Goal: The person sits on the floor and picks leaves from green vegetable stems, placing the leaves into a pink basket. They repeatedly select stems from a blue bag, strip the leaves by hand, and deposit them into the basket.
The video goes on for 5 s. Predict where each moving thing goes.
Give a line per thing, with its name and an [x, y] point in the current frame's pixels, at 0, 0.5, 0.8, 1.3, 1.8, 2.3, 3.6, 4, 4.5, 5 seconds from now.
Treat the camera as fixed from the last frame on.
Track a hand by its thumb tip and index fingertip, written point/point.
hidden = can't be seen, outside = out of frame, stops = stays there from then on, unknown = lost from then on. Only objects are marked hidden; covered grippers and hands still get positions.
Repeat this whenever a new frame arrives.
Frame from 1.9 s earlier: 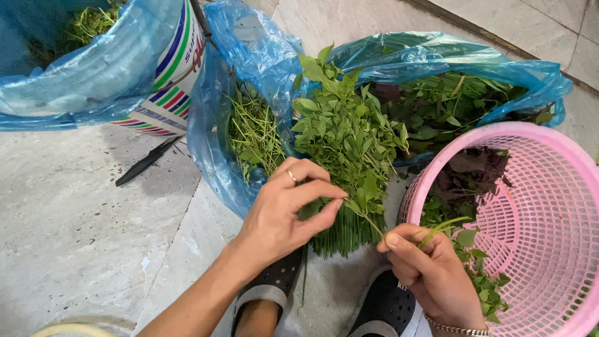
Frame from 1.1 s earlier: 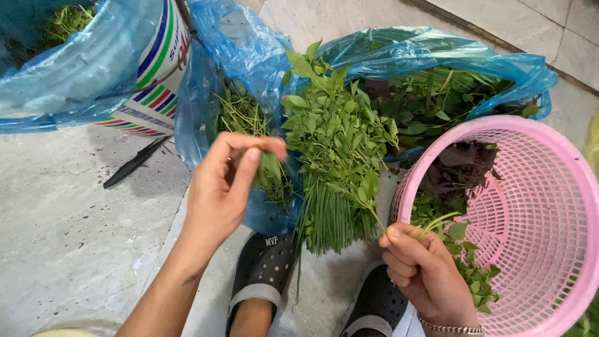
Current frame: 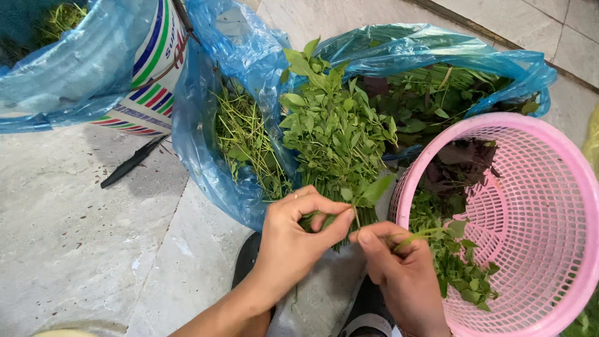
green herb stem: [358, 223] [358, 229] [366, 217] [360, 218] [359, 218] [329, 218] [320, 198] [320, 192] [275, 144] hidden
handful of picked green leaves: hidden hidden hidden [297, 194] [300, 206] [287, 216] [263, 208] [260, 204] [259, 201] [275, 237]
left hand: [351, 212]/[349, 214] [344, 207]/[349, 218] [305, 187]/[320, 180] [323, 182]/[341, 192] [340, 206]/[344, 210] [319, 214]/[321, 214] [295, 196]/[297, 195] [284, 191]/[290, 192] [257, 187]/[264, 189] [290, 194]/[302, 198]
right hand: [364, 235]/[353, 243] [369, 233]/[364, 236] [380, 227]/[375, 224] [378, 229]/[375, 221] [375, 227]/[373, 220] [336, 224]/[332, 224] [321, 198]/[311, 205] [322, 196]/[313, 200] [289, 150]/[285, 151] [352, 174]/[334, 167]

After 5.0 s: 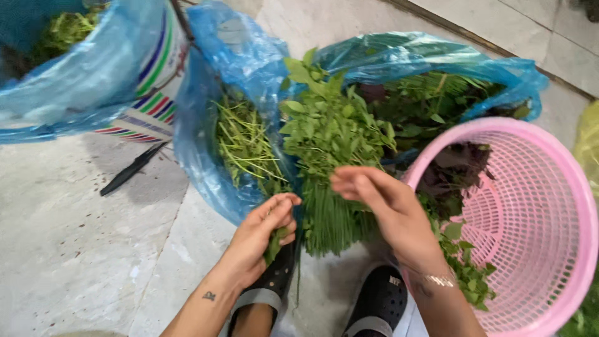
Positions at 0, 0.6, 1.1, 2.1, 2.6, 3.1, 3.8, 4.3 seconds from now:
handful of picked green leaves: [275, 243] [459, 274] [500, 293] hidden hidden hidden hidden hidden
small leafy herb sprig: hidden hidden hidden hidden [348, 160] [388, 174] [384, 192] [376, 194]
left hand: [290, 200]/[301, 204] [484, 237]/[503, 259] [514, 278]/[509, 271] [351, 173]/[349, 172] [330, 177]/[332, 172] [376, 200]/[375, 188] [383, 204]/[369, 189] [369, 199]/[365, 183]
right hand: [351, 181]/[333, 173] outside/[326, 334] [332, 323]/[328, 316] [360, 168]/[363, 170] [354, 175]/[356, 167] [384, 189]/[383, 182] [387, 219]/[387, 210] [373, 217]/[376, 211]

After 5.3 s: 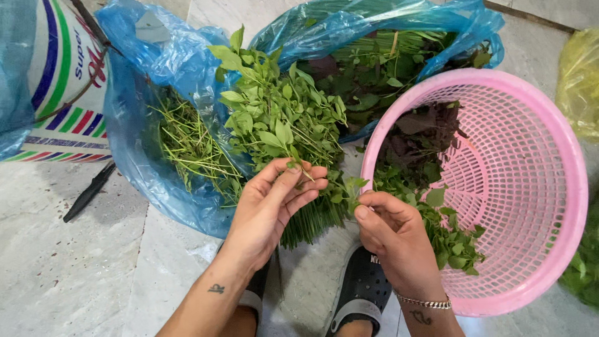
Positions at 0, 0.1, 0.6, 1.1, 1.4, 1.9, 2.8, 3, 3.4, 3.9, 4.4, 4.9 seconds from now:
small leafy herb sprig: [288, 152] [292, 151] [311, 163] [346, 184] [352, 187] [356, 198] [365, 208] [362, 192] [355, 196] [357, 198] [367, 210] [370, 208]
left hand: [297, 170]/[305, 169] [300, 171]/[308, 172] [311, 180]/[321, 183] [342, 198]/[356, 201] [356, 210]/[365, 214] [359, 229]/[363, 228] [358, 228]/[358, 217] [357, 235]/[357, 224] [349, 224]/[352, 221] [338, 215]/[358, 213] [354, 216]/[355, 209] [334, 202]/[339, 199]
right hand: [360, 212]/[356, 204] [365, 213]/[360, 206] [416, 231]/[412, 226] [398, 240]/[397, 231] [357, 231]/[362, 226] [375, 218]/[360, 209] [358, 228]/[355, 214] [362, 222]/[360, 223] [357, 224]/[355, 221] [365, 228]/[363, 223] [372, 224]/[366, 224] [374, 222]/[368, 225]

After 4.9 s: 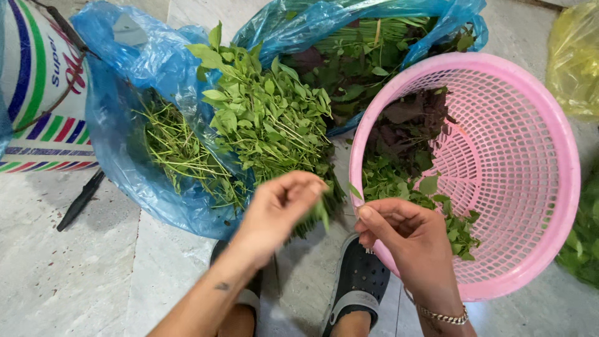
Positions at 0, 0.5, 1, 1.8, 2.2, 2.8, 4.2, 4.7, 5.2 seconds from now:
small leafy herb sprig: [357, 198] [329, 211] [298, 227] hidden hidden hidden hidden hidden hidden
large branched herb sprig: hidden hidden hidden hidden hidden [273, 126] [306, 135] [281, 166] [284, 173]
left hand: [320, 194]/[325, 191] [294, 186]/[305, 191] [294, 227]/[294, 222] [185, 213]/[204, 214] [215, 204]/[235, 207] [264, 171]/[278, 148] [244, 152]/[251, 143] [284, 184]/[276, 171] [275, 179]/[268, 178]
right hand: [361, 212]/[355, 215] [335, 224]/[334, 225] [304, 231]/[303, 234] [236, 189]/[232, 169] [302, 143]/[306, 142] [301, 150]/[302, 150] [378, 180]/[376, 184] [353, 218]/[353, 217] [344, 218]/[349, 229]

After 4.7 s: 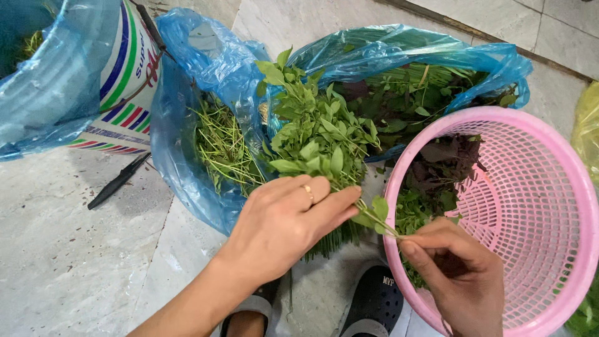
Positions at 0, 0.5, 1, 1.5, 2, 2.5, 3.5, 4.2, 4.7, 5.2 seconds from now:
large branched herb sprig: [346, 187] [347, 194] [346, 203] [345, 203] [336, 193] [331, 187] [352, 170] [346, 179] [372, 157] [371, 162]
left hand: [355, 204]/[351, 192] [341, 199]/[336, 196] [290, 167]/[298, 171] [335, 200]/[329, 199] [326, 190]/[331, 187] [317, 185]/[322, 181] [302, 204]/[313, 213] [381, 237]/[389, 229] [341, 210]/[343, 212] [349, 208]/[354, 206]
right hand: [403, 247]/[404, 246] [395, 246]/[399, 257] [414, 254]/[414, 258] [403, 259]/[404, 260] [390, 252]/[390, 259] [381, 250]/[386, 257] [415, 243]/[406, 246] [398, 247]/[398, 263] [417, 245]/[411, 255] [411, 231]/[397, 244]

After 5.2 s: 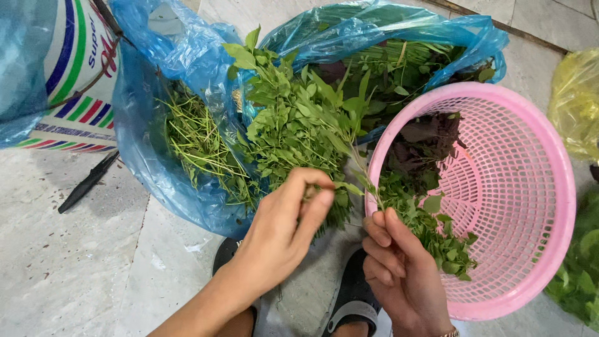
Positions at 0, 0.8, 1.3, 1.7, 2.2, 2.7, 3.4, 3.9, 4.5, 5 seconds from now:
large branched herb sprig: [348, 145] [337, 151] [348, 148] [350, 147] [328, 157] [311, 160] [348, 144] [331, 154] [325, 165] [333, 156]
left hand: [323, 194]/[330, 192] [352, 188]/[346, 190] [346, 205]/[340, 205] [347, 213]/[339, 210] [360, 222]/[358, 192] [352, 225]/[351, 219] [294, 186]/[306, 196] [330, 171]/[329, 160] [325, 183]/[329, 182] [297, 172]/[303, 167]
right hand: [390, 213]/[377, 226] [382, 222]/[364, 227] [387, 222]/[371, 227] [387, 221]/[372, 229] [375, 233]/[370, 245] [369, 232]/[365, 237] [399, 214]/[390, 230] [382, 220]/[370, 232] [378, 224]/[363, 234] [388, 230]/[387, 241]

